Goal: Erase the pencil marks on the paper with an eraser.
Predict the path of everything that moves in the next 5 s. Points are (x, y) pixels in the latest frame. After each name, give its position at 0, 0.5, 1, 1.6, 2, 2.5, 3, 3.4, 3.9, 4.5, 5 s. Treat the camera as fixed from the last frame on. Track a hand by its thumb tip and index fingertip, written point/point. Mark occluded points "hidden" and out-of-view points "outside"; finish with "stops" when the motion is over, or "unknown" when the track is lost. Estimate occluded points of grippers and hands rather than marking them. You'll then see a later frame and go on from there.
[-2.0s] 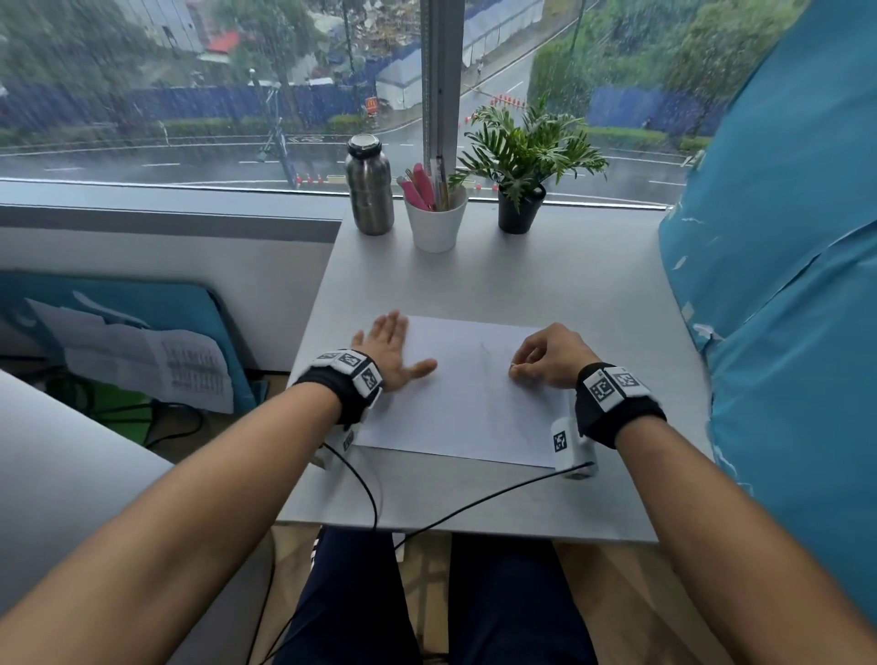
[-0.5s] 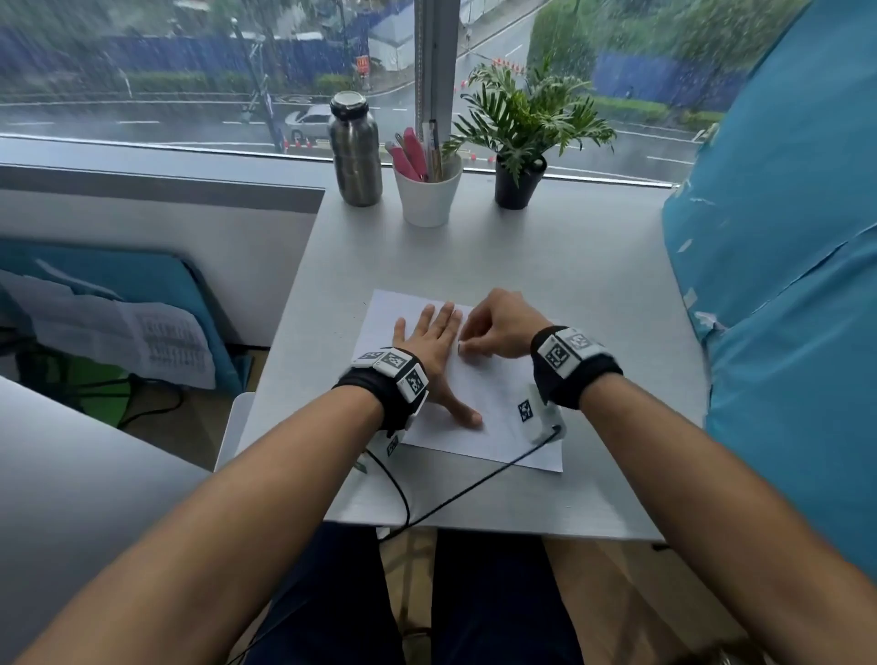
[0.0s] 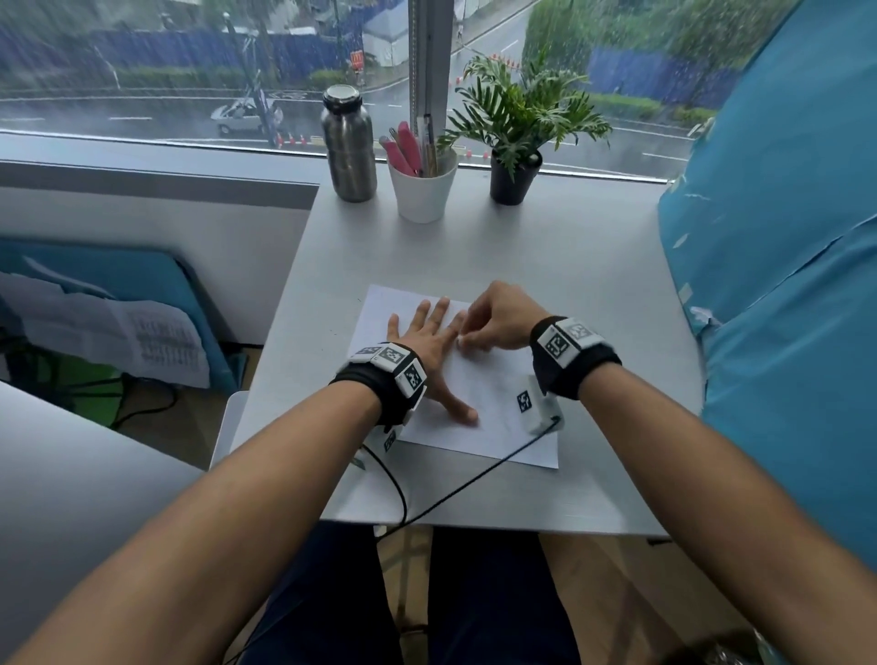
small grey-white eraser: (459, 341) (465, 336) (478, 328) (465, 354) (474, 340) (468, 364) (465, 374) (477, 355) (472, 377) (479, 362) (479, 405)
right hand: (467, 340)/(467, 337) (469, 338)/(472, 335) (478, 331)/(481, 327) (470, 352)/(472, 349) (477, 339)/(479, 334) (473, 360)/(474, 355) (472, 372)/(472, 367) (478, 353)/(479, 346) (476, 373)/(476, 369) (483, 364)/(482, 359) (484, 405)/(484, 398)

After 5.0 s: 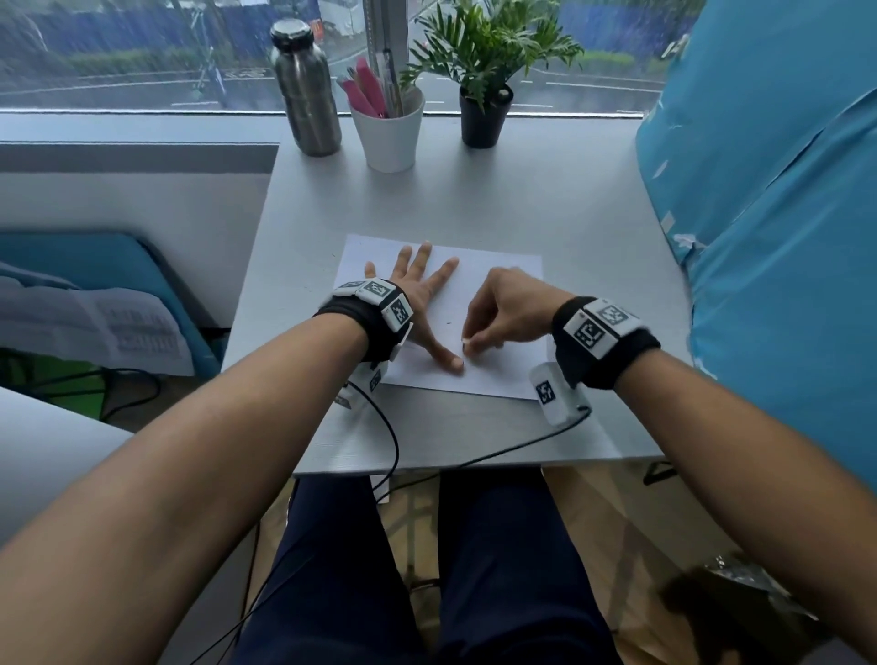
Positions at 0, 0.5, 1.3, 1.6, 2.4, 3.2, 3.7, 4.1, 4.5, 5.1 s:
small grey-white eraser: (466, 348) (463, 308) (452, 351) (456, 357) (458, 314) (504, 326) (504, 328) (503, 329) (496, 346) (500, 323)
left hand: (462, 373)/(453, 258) (456, 379)/(461, 279) (452, 387)/(463, 279) (455, 387)/(463, 277) (454, 386)/(466, 278) (499, 429)/(511, 354) (477, 440)/(496, 374) (478, 372)/(473, 302) (476, 387)/(482, 287) (475, 392)/(483, 281)
right hand: (470, 347)/(470, 341) (464, 311)/(465, 306) (459, 346)/(458, 342) (461, 356)/(459, 349) (464, 320)/(459, 313) (504, 328)/(505, 324) (506, 331)/(505, 327) (505, 331)/(505, 327) (500, 347)/(499, 342) (501, 326)/(500, 323)

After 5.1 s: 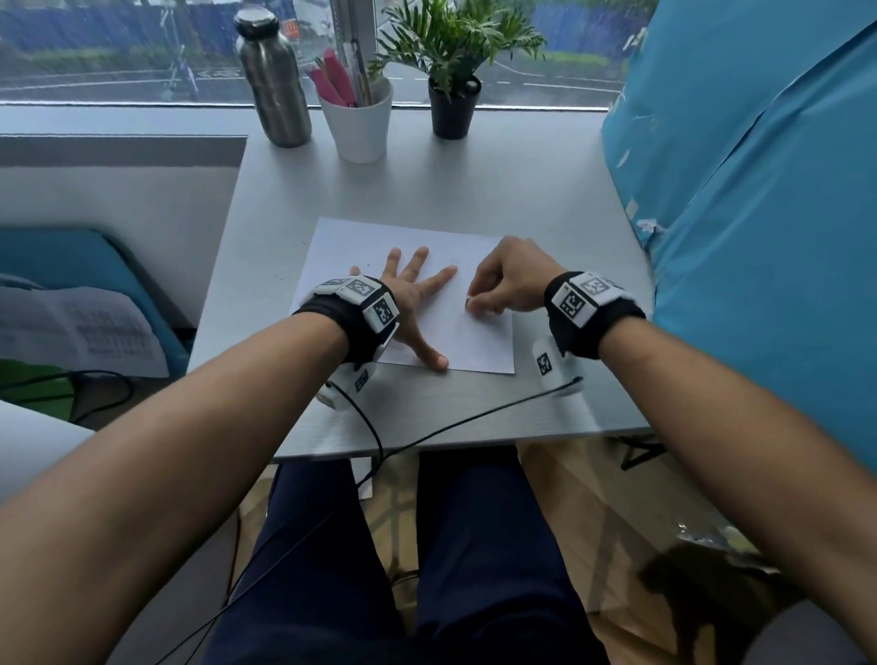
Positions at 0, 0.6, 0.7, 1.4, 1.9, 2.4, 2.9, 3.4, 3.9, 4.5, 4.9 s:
small grey-white eraser: (470, 306) (457, 322) (457, 325) (449, 328) (453, 311) (455, 296) (459, 278) (459, 273) (459, 263) (455, 257) (461, 264)
left hand: (447, 374)/(453, 266) (447, 375)/(452, 267) (448, 376)/(454, 268) (450, 376)/(453, 267) (449, 377)/(452, 266) (448, 377)/(440, 261) stops
right hand: (471, 309)/(470, 305) (462, 321)/(461, 316) (461, 323)/(460, 318) (456, 323)/(456, 320) (457, 310)/(458, 305) (458, 298)/(457, 294) (459, 283)/(460, 279) (460, 278)/(461, 274) (458, 266)/(459, 262) (457, 258)/(457, 255) (463, 265)/(463, 261)

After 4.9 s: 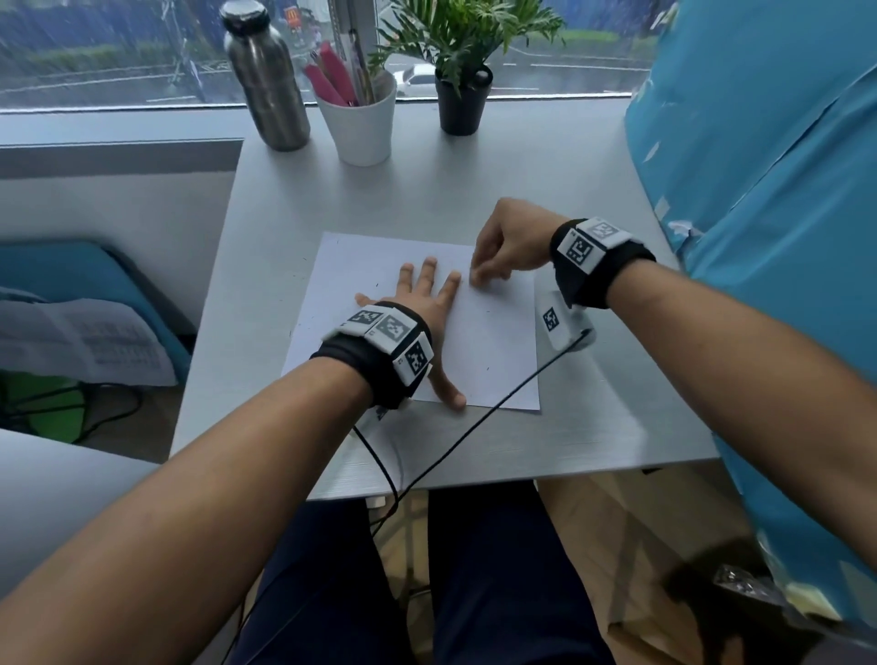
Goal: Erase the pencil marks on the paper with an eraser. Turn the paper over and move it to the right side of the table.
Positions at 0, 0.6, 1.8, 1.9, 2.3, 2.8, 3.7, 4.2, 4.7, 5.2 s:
white sheet of paper: (417, 318) (417, 318) (417, 318) (417, 318) (417, 318) (424, 323) (425, 205) (384, 164) (452, 121) (561, 235)
small grey-white eraser: (474, 278) (507, 290) (470, 295) (472, 316) (491, 275) (504, 285) (509, 114) (489, 108) (559, 110) hidden
left hand: (461, 412)/(455, 272) (457, 407)/(453, 275) (458, 370)/(456, 267) (457, 372)/(458, 268) (454, 375)/(458, 269) (413, 300)/(363, 244) (290, 152)/(278, 155) (283, 145)/(269, 102) (386, 160)/(381, 152) (558, 292)/(539, 295)
right hand: (476, 280)/(477, 276) (509, 289)/(507, 284) (472, 299)/(469, 295) (474, 314)/(473, 309) (491, 275)/(491, 270) (501, 288)/(506, 284) (501, 117)/(511, 102) (483, 108)/(496, 81) (565, 100)/(573, 101) (581, 316)/(587, 315)

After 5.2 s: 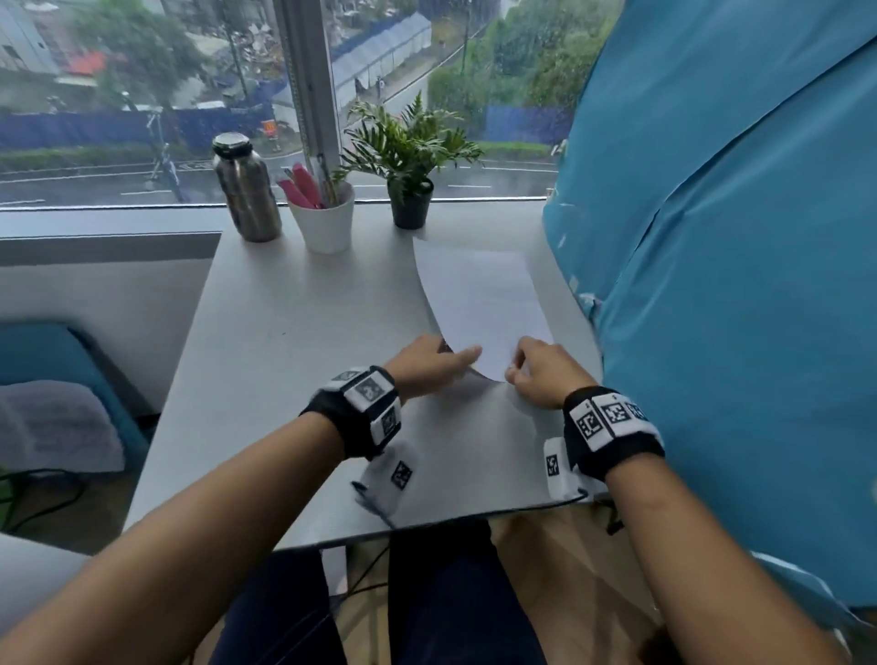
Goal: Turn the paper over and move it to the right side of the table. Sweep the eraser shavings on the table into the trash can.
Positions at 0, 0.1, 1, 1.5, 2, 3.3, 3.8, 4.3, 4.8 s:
white sheet of paper: (482, 304) (479, 313) (493, 328) (506, 317) stops
left hand: (485, 349)/(475, 354) (491, 407)/(480, 373) (445, 438)/(445, 381) (481, 449)/(479, 375) (411, 437)/(385, 375) (361, 429)/(338, 363) (357, 433)/(357, 373) (357, 456)/(368, 392) (299, 483)/(330, 414)
right hand: (511, 371)/(516, 370) (516, 376)/(521, 376) (543, 379)/(530, 378) (560, 365)/(543, 365) (555, 364)/(538, 367) (524, 394)/(526, 370) (532, 437)/(529, 419) stops

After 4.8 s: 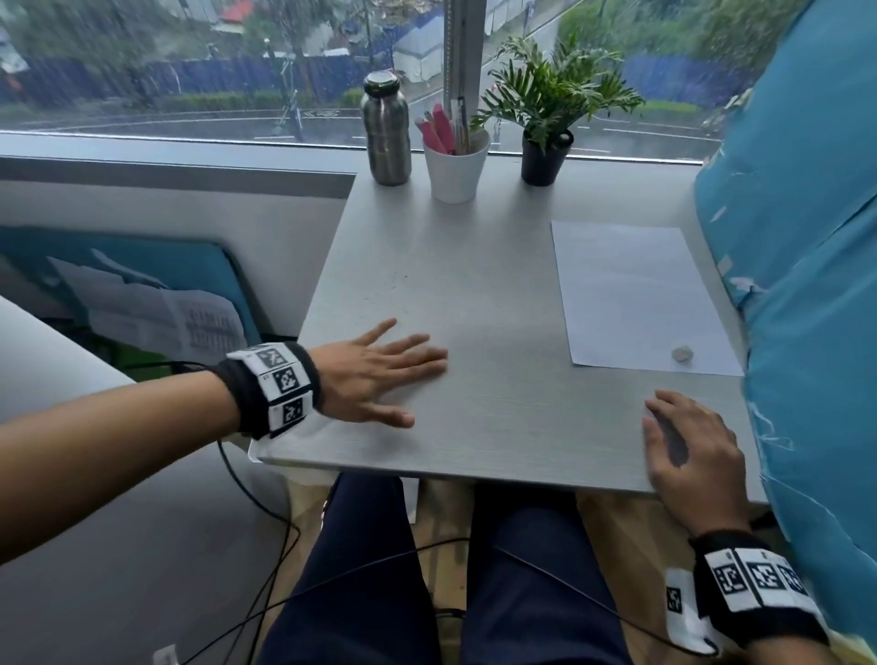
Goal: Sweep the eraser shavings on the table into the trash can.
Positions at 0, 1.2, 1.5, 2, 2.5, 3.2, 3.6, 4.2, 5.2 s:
left hand: (413, 416)/(445, 359) (446, 281)/(441, 245) (472, 323)/(462, 278) (517, 346)/(486, 289) (464, 332)/(412, 275) (427, 281)/(399, 242) (389, 330)/(398, 287) unknown

